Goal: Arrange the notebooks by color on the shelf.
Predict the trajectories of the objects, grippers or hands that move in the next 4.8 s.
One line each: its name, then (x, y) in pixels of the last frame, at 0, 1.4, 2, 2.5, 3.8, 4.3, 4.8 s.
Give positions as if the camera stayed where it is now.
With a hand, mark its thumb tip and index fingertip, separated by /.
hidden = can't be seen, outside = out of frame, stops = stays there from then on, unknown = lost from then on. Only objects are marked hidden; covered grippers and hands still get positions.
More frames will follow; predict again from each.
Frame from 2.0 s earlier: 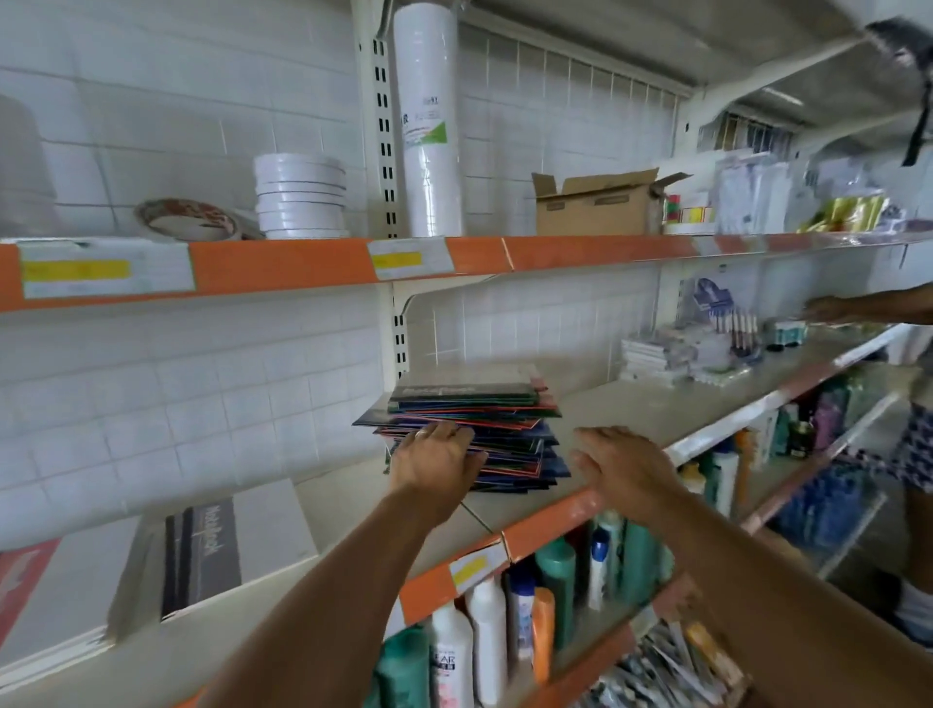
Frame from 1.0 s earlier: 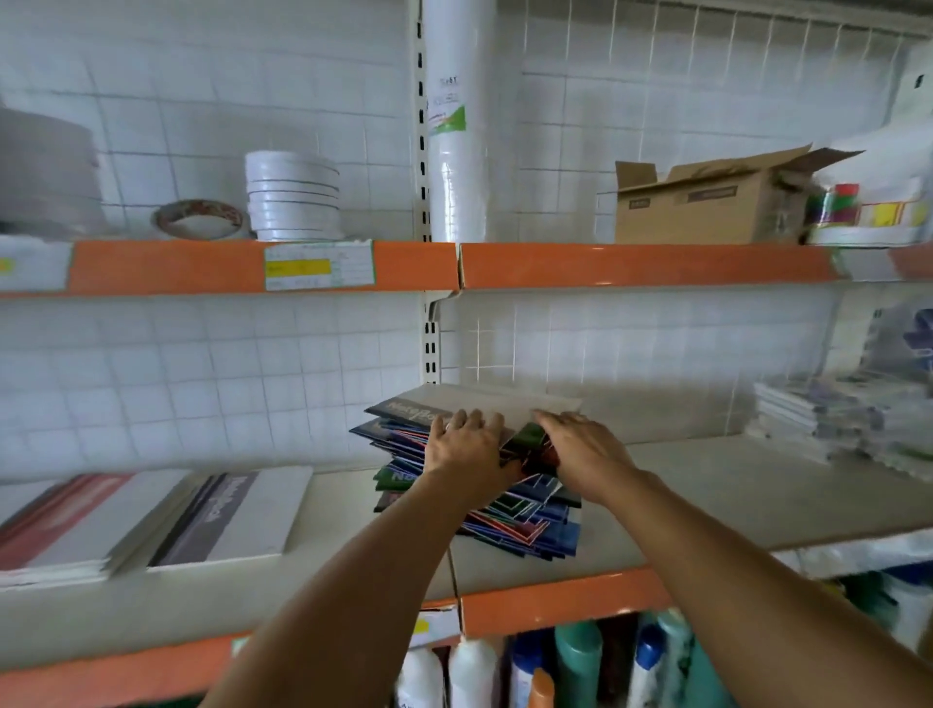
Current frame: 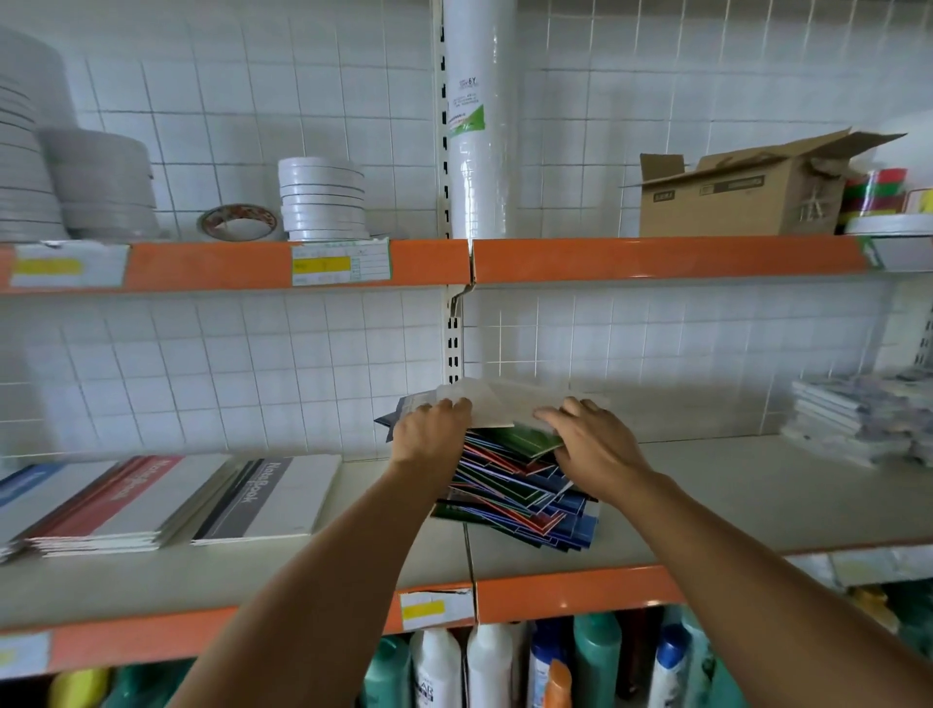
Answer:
gray-striped notebook: (455, 406) (155, 518) (251, 508) (280, 495) stops
green-striped notebook: (536, 416) (290, 483) (333, 465) (346, 459) outside outside outside
left hand: (443, 424)/(459, 397) (108, 543)/(153, 497) (219, 519)/(251, 489) (274, 522)/(281, 482) outside outside outside
right hand: (558, 435)/(532, 405) (328, 508)/(266, 463) (351, 485)/(314, 441) (352, 473)/(329, 437) outside outside outside

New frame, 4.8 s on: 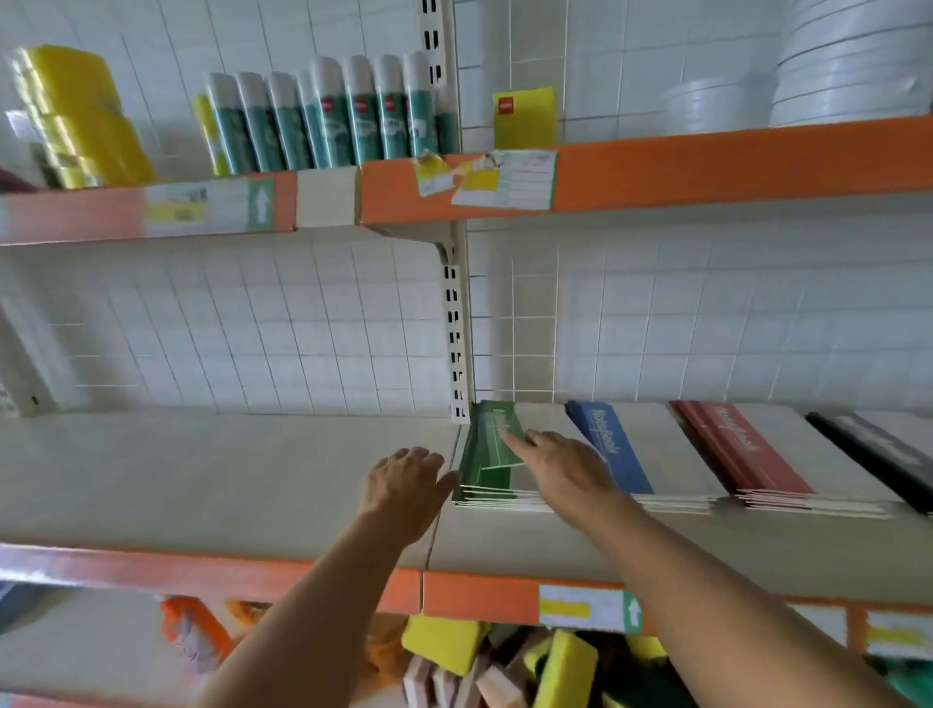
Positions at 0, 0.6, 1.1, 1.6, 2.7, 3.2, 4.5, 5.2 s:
left hand: (459, 466)/(442, 460) (458, 457)/(446, 451) (575, 476)/(564, 467) (875, 602)/(826, 574) outside outside outside outside
right hand: (555, 464)/(507, 418) (492, 491)/(498, 441) (639, 512)/(651, 474) outside outside outside outside outside

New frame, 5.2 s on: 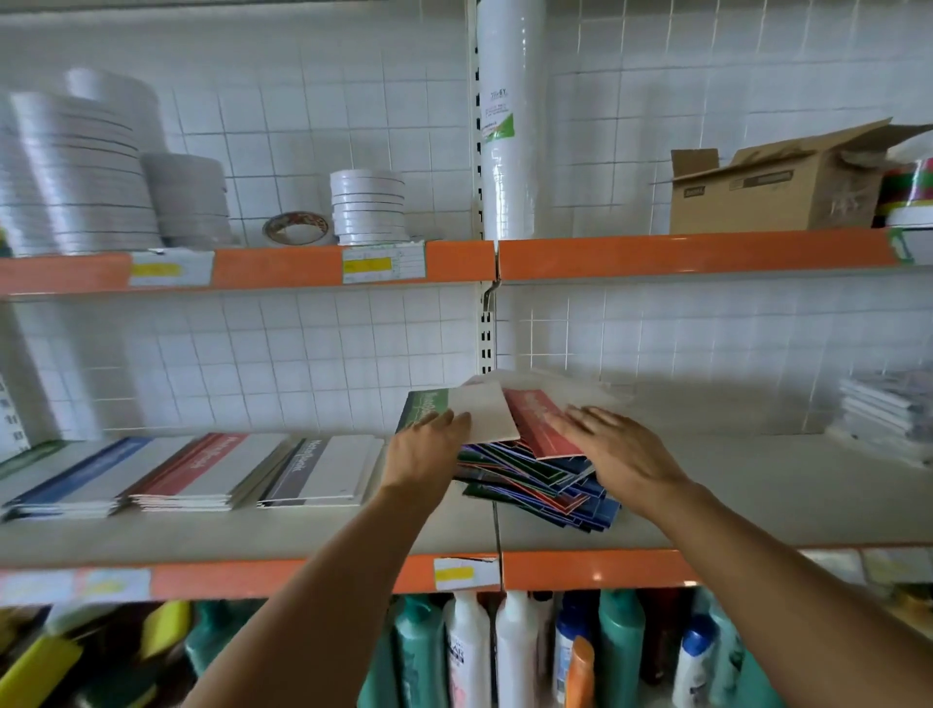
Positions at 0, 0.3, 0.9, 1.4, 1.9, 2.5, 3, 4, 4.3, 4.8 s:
green-striped notebook: (458, 413) (403, 434) (171, 496) (119, 504) (20, 491) outside outside outside stops
red-striped notebook: (566, 418) (534, 414) (319, 450) (261, 456) (185, 462) (201, 469) (212, 464) stops
left hand: (445, 434)/(464, 403) (380, 447)/(407, 422) (113, 536)/(165, 516) (72, 514)/(118, 476) outside/(8, 510) outside outside (27, 498)/(57, 476) (65, 516)/(97, 498) (177, 561)/(202, 541)
right hand: (612, 442)/(547, 394) (568, 437)/(508, 391) (331, 472)/(274, 431) (272, 475)/(224, 435) (170, 481)/(151, 455) (140, 509)/(163, 478) (159, 495)/(178, 471) (116, 505)/(151, 473) (129, 527)/(171, 493) (233, 596)/(282, 553)

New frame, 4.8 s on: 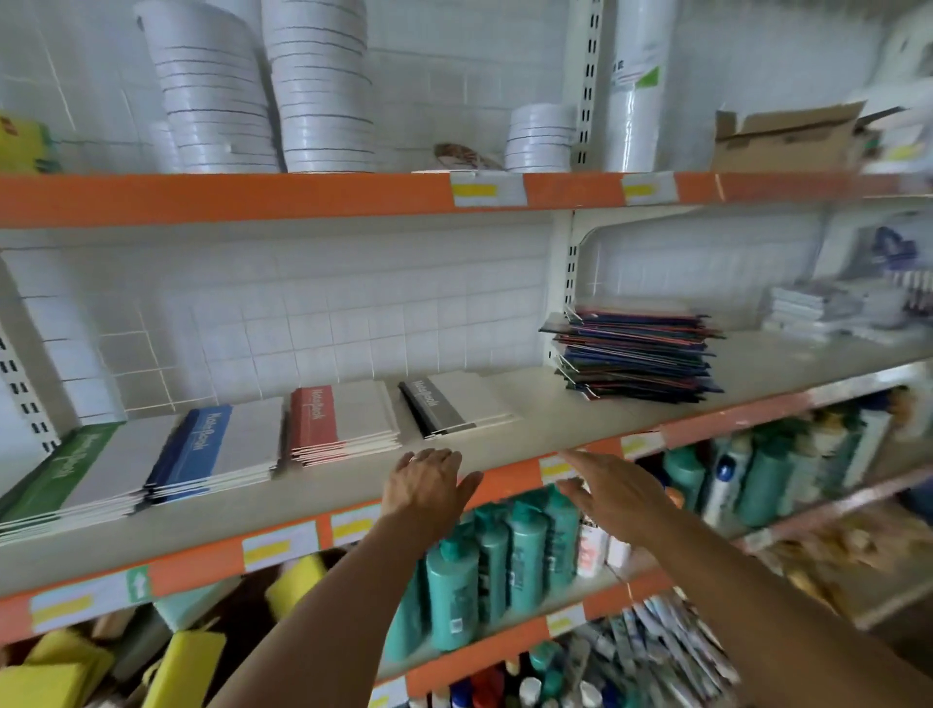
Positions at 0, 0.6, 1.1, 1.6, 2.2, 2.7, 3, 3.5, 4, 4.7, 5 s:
red-striped notebook: (639, 308) (639, 308) (639, 308) (647, 303) (652, 307) (637, 308) (628, 312) (624, 329) (548, 382) (375, 449) (358, 440)
blue-striped notebook: hidden hidden hidden (700, 310) (699, 320) (695, 313) (696, 309) (707, 307) (665, 314) (510, 372) (483, 373)
left hand: (475, 469)/(457, 458) (617, 382)/(597, 375) (676, 320)/(659, 305) (704, 321)/(670, 313) (672, 328)/(656, 311) (649, 325)/(648, 302) (645, 334)/(643, 315) (649, 334)/(642, 309) (571, 387)/(569, 355) (385, 458)/(389, 417) (368, 446)/(373, 409)
right hand: (552, 478)/(553, 445) (697, 389)/(699, 368) (750, 330)/(727, 311) (737, 326)/(701, 291) (718, 329)/(693, 307) (712, 323)/(689, 295) (710, 321)/(680, 301) (728, 325)/(693, 292) (685, 335)/(640, 305) (534, 383)/(483, 362) (505, 384)/(456, 364)

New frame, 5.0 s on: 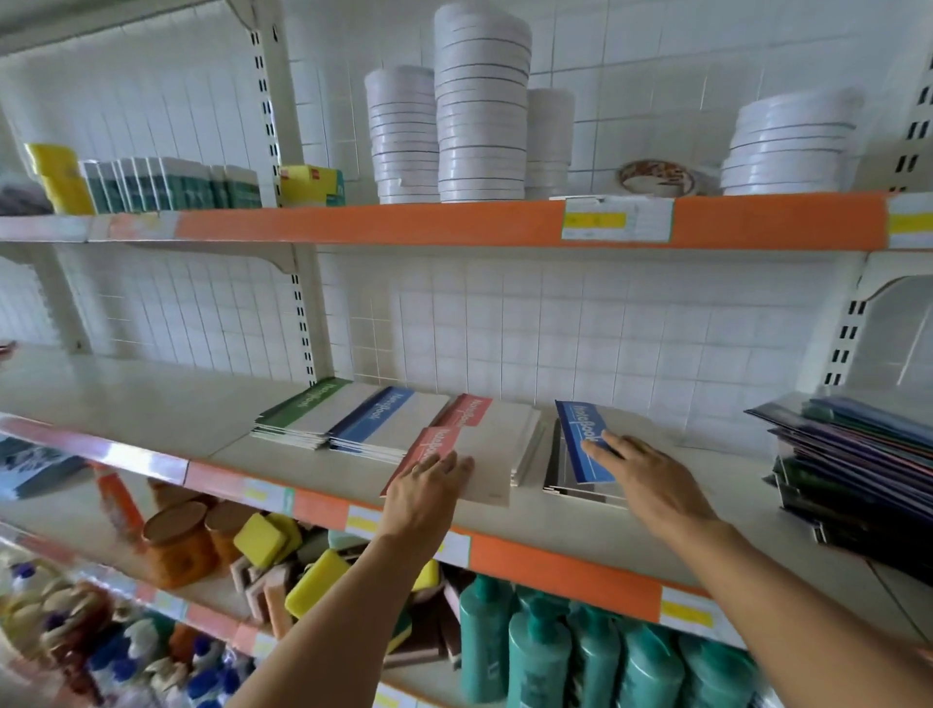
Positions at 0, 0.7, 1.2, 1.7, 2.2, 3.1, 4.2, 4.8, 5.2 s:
red-striped notebook: (452, 463) (475, 432) (487, 429) stops
blue-striped notebook: (612, 442) (573, 423) (537, 415) (424, 399) (385, 414) stops
blue-striped notebook: (882, 409) (882, 409) (882, 409) (882, 409) (882, 409) (882, 409) (882, 409) (882, 409) outside
left hand: (447, 473)/(472, 438) (475, 464)/(484, 430) (449, 446)/(451, 423) (332, 424)/(333, 414) (310, 416)/(319, 406) (337, 422)/(348, 414) (717, 641)/(711, 603) outside/(911, 502) outside
right hand: (639, 466)/(581, 421) (576, 440)/(543, 402) (539, 432)/(508, 394) (416, 412)/(389, 377) (366, 428)/(346, 397) (370, 437)/(402, 417) outside/(903, 699) outside outside

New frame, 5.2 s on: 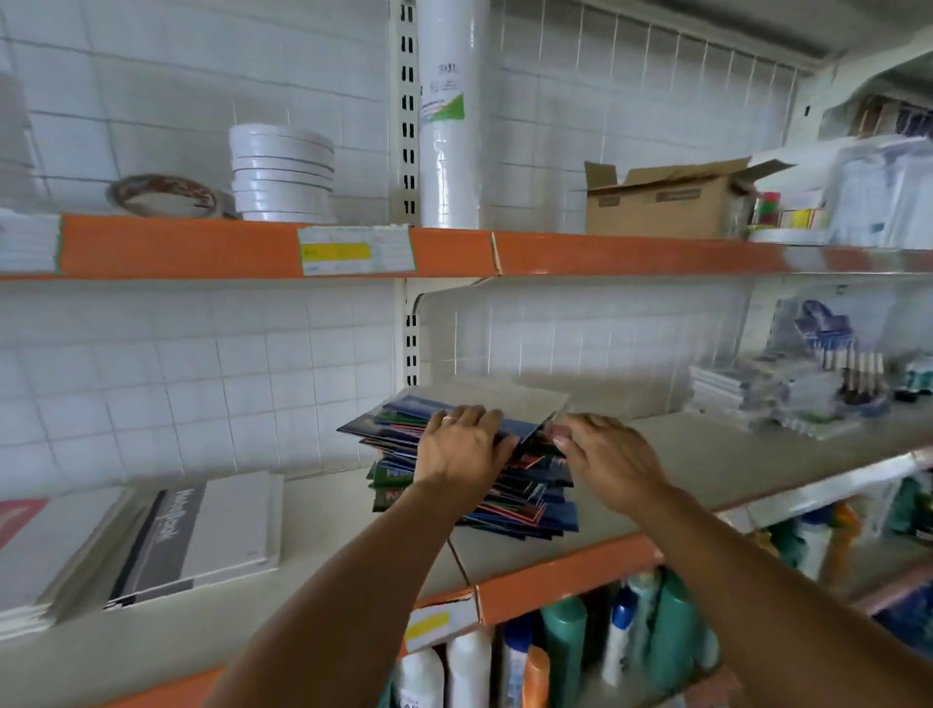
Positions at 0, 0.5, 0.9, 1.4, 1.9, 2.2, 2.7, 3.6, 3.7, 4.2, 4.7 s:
blue-striped notebook: (481, 406) (479, 409) (472, 413) (472, 415) (449, 442) (378, 478) (108, 604) outside outside outside outside
gray-striped notebook: hidden (549, 398) (535, 397) (555, 411) (576, 422) (541, 427) (332, 498) (202, 530) (195, 535) (174, 525) (156, 527)
left hand: (516, 431)/(501, 410) (516, 442)/(499, 408) (482, 441)/(490, 405) (482, 444)/(489, 419) (468, 467)/(473, 425) (392, 498)/(402, 447) outside/(104, 673) outside outside outside outside
right hand: (558, 433)/(560, 418) (560, 410)/(549, 389) (578, 434)/(534, 385) (587, 429)/(544, 406) (603, 447)/(546, 405) (570, 446)/(510, 407) (396, 541)/(328, 522) (227, 551)/(171, 531) (186, 591)/(163, 544) (181, 582)/(152, 539) (88, 574)/(144, 577)

